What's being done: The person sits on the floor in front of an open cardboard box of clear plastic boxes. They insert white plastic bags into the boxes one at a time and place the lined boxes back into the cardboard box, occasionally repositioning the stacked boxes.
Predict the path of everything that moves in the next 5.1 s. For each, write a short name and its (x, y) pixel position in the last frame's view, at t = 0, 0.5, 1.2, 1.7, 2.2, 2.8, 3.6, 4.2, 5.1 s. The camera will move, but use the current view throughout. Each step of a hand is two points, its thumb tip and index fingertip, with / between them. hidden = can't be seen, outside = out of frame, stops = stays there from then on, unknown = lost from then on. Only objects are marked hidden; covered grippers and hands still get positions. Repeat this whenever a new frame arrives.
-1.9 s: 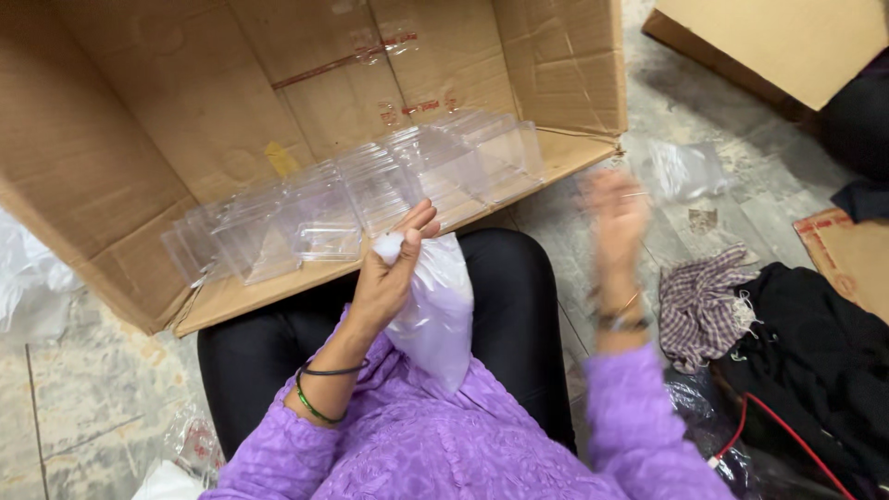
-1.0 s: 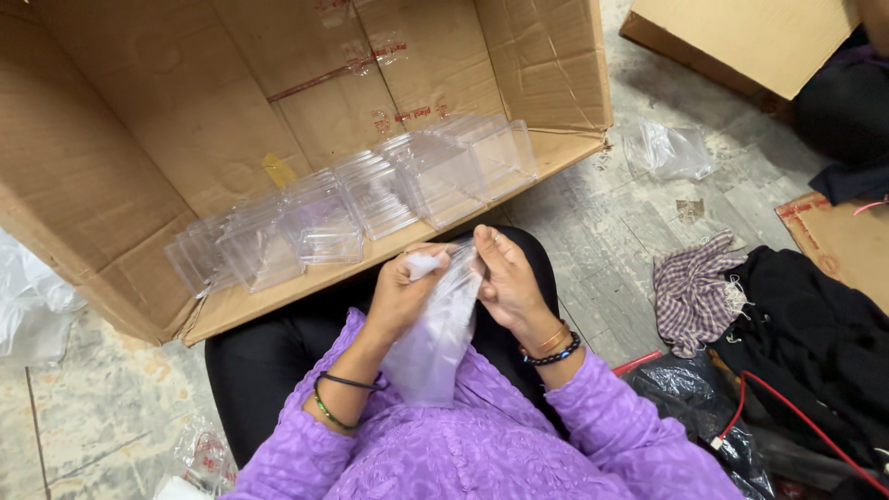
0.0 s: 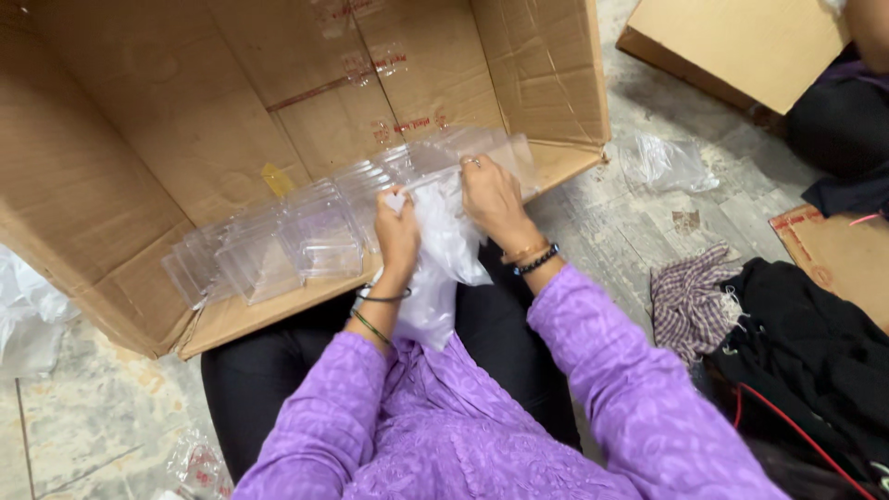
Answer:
bunch of white plastic bags: (424, 289) (456, 358) (449, 341) (437, 332) (440, 326) (456, 341) (476, 292) (445, 359) (425, 350)
thin white plastic bag: (447, 225) (498, 285) (489, 278) (607, 258) (646, 197) stops
clear plastic box: (442, 197) (505, 274) (496, 274) (610, 258) (653, 194) stops
thin white plastic bag: hidden hidden hidden (494, 318) (489, 328) (485, 329) (461, 143) (507, 281) (618, 232)
clear plastic box: hidden hidden hidden hidden hidden hidden (479, 167) (504, 282) (620, 235)
left hand: (406, 190)/(404, 187) (462, 257)/(466, 266) (468, 259)/(460, 248) (444, 257)/(448, 256) (461, 233)/(454, 236) (474, 259)/(471, 261) (472, 190)/(470, 176) (469, 268)/(463, 260) (407, 266)/(424, 265)
right hand: (467, 171)/(465, 166) (549, 261)/(550, 271) (513, 296)/(528, 247) (623, 245)/(606, 249) (494, 282)/(519, 237) (509, 262)/(503, 264) (535, 141)/(529, 152) (537, 317)/(539, 267) (519, 232)/(524, 210)

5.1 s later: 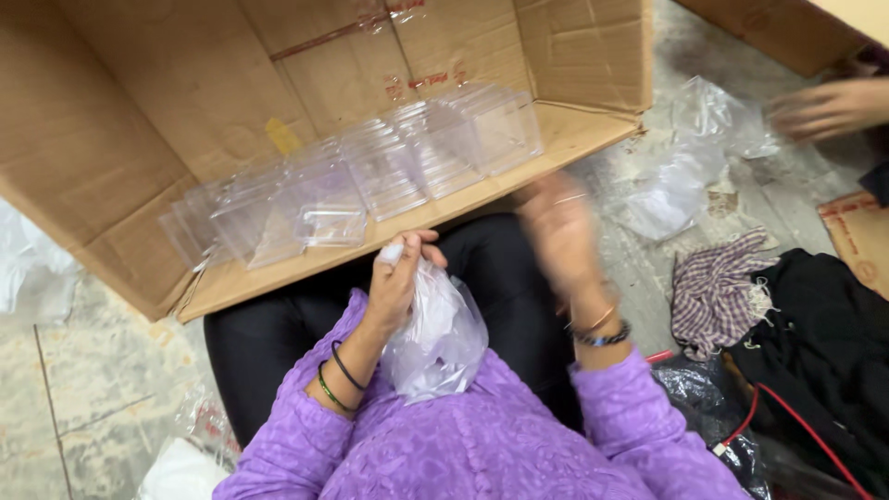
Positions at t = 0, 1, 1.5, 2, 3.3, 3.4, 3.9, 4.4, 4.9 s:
bunch of white plastic bags: (428, 326) (300, 354) (314, 386) (311, 380) (270, 356) (280, 400) (223, 417) (252, 308) (253, 290)
thin white plastic bag: hidden hidden (339, 332) (318, 329) (243, 297) (232, 348) (258, 336) (622, 282) (650, 238)
clear plastic box: hidden hidden hidden hidden (259, 259) (258, 313) (264, 336) (622, 285) (650, 242)
thin white plastic bag: hidden (426, 314) (432, 341) (420, 362) stops
left hand: (413, 238)/(432, 237) (331, 299)/(318, 285) (306, 312)/(303, 323) (290, 307)/(295, 313) (264, 292)/(258, 299) (262, 335)/(252, 340) (295, 335)/(276, 328) (293, 200)/(274, 192) (308, 190)/(290, 192)
right hand: (536, 208)/(543, 184) (379, 245)/(377, 238) (364, 289)/(368, 291) (332, 289)/(326, 285) (297, 234)/(306, 237) (294, 280)/(300, 280) (284, 367)/(265, 303) (639, 260)/(622, 266) (453, 224)/(474, 189)

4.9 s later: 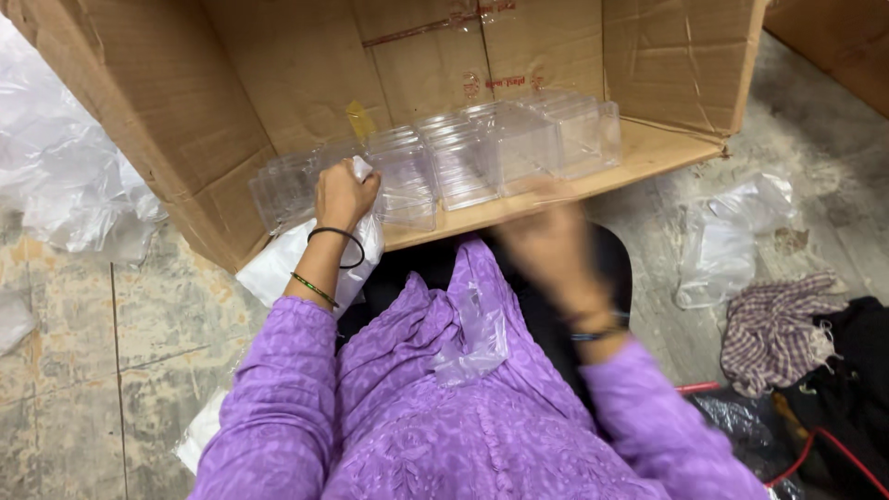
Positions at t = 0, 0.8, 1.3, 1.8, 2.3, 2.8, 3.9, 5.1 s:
bunch of white plastic bags: (313, 261) (331, 372) (331, 378) (337, 384) (346, 365) (353, 375) (298, 380) (366, 375)
thin white plastic bag: (472, 342) (472, 342) (472, 342) (472, 342) hidden hidden (410, 268) (416, 293)
clear plastic box: hidden (362, 287) (351, 301) (353, 294) (382, 303) (395, 294) (472, 231) (476, 189)
left hand: (378, 174)/(359, 173) (329, 320)/(328, 276) (319, 322)/(331, 246) (375, 329)/(360, 251) (369, 294)/(380, 249) (375, 275)/(395, 268) (317, 285)/(315, 284) (396, 280)/(401, 273)
right hand: (518, 223)/(542, 192) (399, 235)/(395, 208) (386, 343)/(390, 238) (393, 348)/(399, 254) (394, 357)/(392, 271) (419, 324)/(424, 252) (470, 221)/(468, 216) (439, 273)/(435, 267)

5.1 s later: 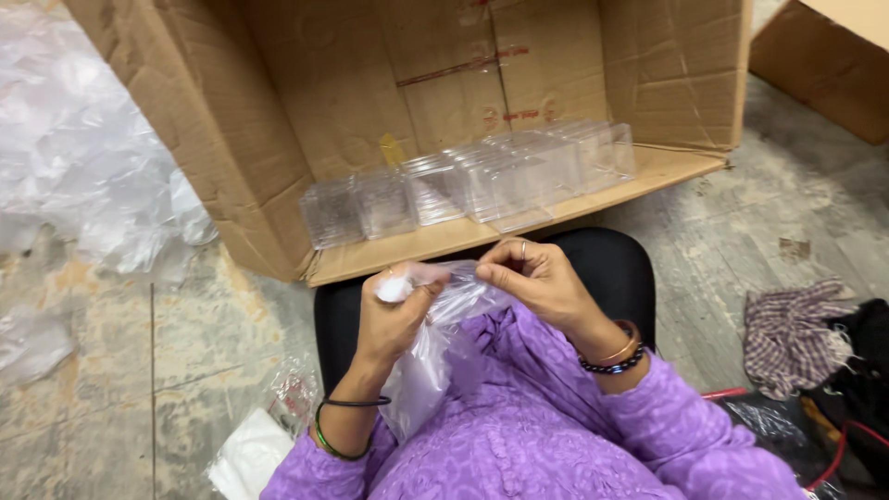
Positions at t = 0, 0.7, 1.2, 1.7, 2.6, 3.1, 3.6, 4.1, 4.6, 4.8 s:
bunch of white plastic bags: (417, 372) (440, 360) (436, 359) (414, 358) (494, 271) (523, 349) (513, 356) (489, 317) (500, 286) (484, 299)
thin white plastic bag: (456, 299) (481, 287) (473, 280) (491, 288) (503, 189) (608, 330) (553, 322) (710, 239) (743, 212) (743, 212)
clear plastic box: (508, 197) (508, 197) (508, 197) (508, 197) (509, 198) (606, 313) (562, 320) (712, 240) (746, 212) (746, 212)
left hand: (443, 280)/(445, 275) (468, 272)/(465, 266) (456, 265)/(451, 271) (463, 276)/(470, 285) (492, 187)/(488, 179) (577, 273)/(567, 282) (551, 248)/(542, 259) (489, 241)/(497, 250) (502, 234)/(498, 225) (488, 250)/(475, 249)
right hand: (485, 272)/(480, 267) (502, 252)/(495, 259) (491, 260)/(485, 260) (513, 257)/(511, 274) (551, 174)/(554, 180) (646, 298)/(635, 307) (588, 345)/(606, 295) (710, 232)/(696, 236) (515, 252)/(517, 235) (517, 242)/(512, 241)

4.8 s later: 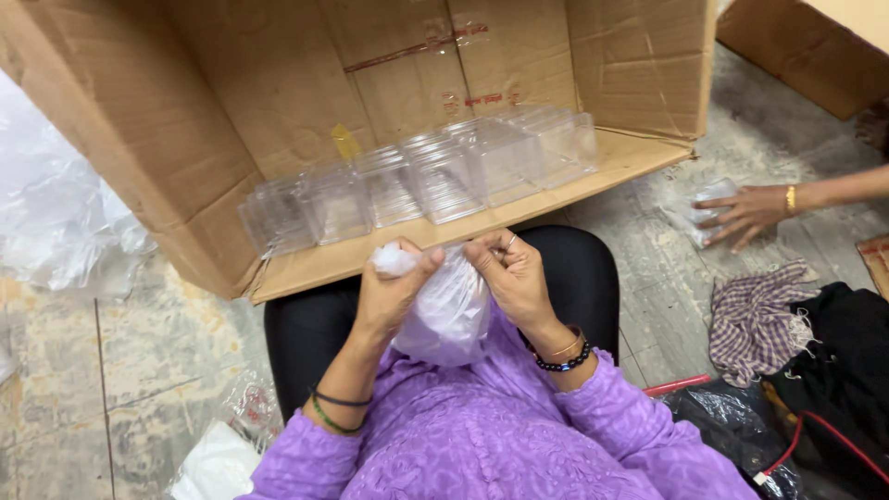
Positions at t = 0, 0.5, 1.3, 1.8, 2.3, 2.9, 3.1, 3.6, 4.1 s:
bunch of white plastic bags: (439, 308) (436, 330) (425, 274) (468, 337) (479, 363) (456, 334) (465, 318) (442, 307) (446, 336)
thin white plastic bag: (456, 285) (445, 299) (443, 211) (519, 261) (541, 315) (649, 265) (730, 193) (784, 127) hidden
clear plastic box: hidden hidden (443, 190) (530, 240) (549, 306) (652, 263) (732, 193) (786, 131) hidden
thin white plastic bag: hidden hidden hidden hidden hidden hidden hidden (504, 270) (439, 309)
left hand: (441, 257)/(428, 255) (437, 258)/(441, 262) (413, 180)/(413, 174) (482, 227)/(483, 230) (515, 271)/(508, 273) (472, 270)/(473, 275) (474, 236)/(466, 249) (453, 220)/(434, 249) (446, 257)/(451, 272)
right hand: (474, 246)/(469, 244) (467, 239)/(464, 247) (478, 165)/(481, 161) (587, 226)/(587, 233) (579, 332)/(592, 301) (656, 251)/(642, 261) (706, 190)/(705, 207) (481, 248)/(476, 241) (510, 247)/(505, 248)

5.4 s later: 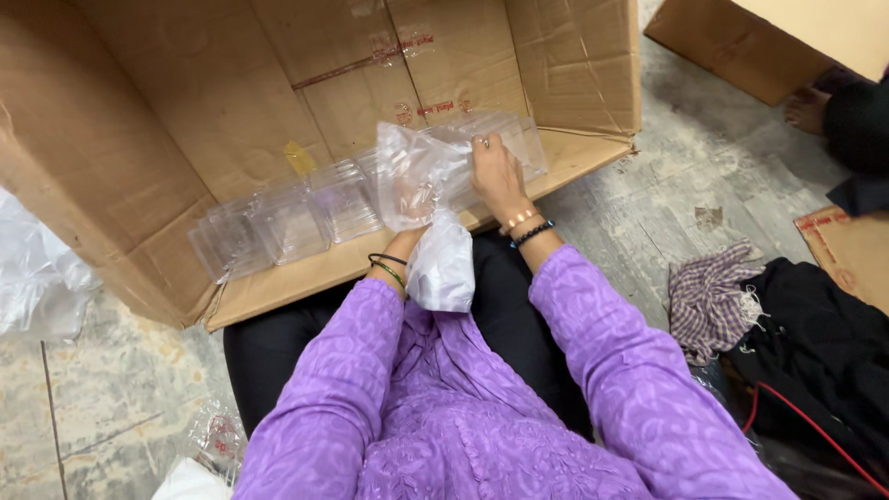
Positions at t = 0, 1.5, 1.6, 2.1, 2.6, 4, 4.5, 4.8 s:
bunch of white plastic bags: (440, 264) (433, 328) (427, 328) (435, 309) (434, 317) (449, 333) (440, 343) (445, 342)
thin white plastic bag: (421, 174) (594, 257) (597, 255) (738, 113) (738, 113) hidden hidden hidden
clear plastic box: (442, 178) (597, 270) (600, 254) (749, 110) (749, 110) hidden hidden hidden
thin white plastic bag: hidden hidden hidden (460, 281) (457, 281) (512, 269) (501, 287) (486, 283)
clear plastic box: hidden hidden hidden hidden hidden (522, 270) (504, 268) (481, 265)
left hand: (438, 205)/(449, 211) (456, 251)/(461, 251) (441, 249)/(446, 249) (465, 227)/(459, 216) (465, 233)/(461, 249) (489, 260)/(480, 245) (467, 299)/(482, 258) (483, 287)/(482, 233)
right hand: (476, 149)/(475, 138) (587, 274)/(580, 271) (603, 255)/(594, 255) (473, 244)/(470, 226) (494, 238)/(490, 244) (551, 303)/(568, 248) (540, 265)/(514, 260) (503, 292)/(521, 252)

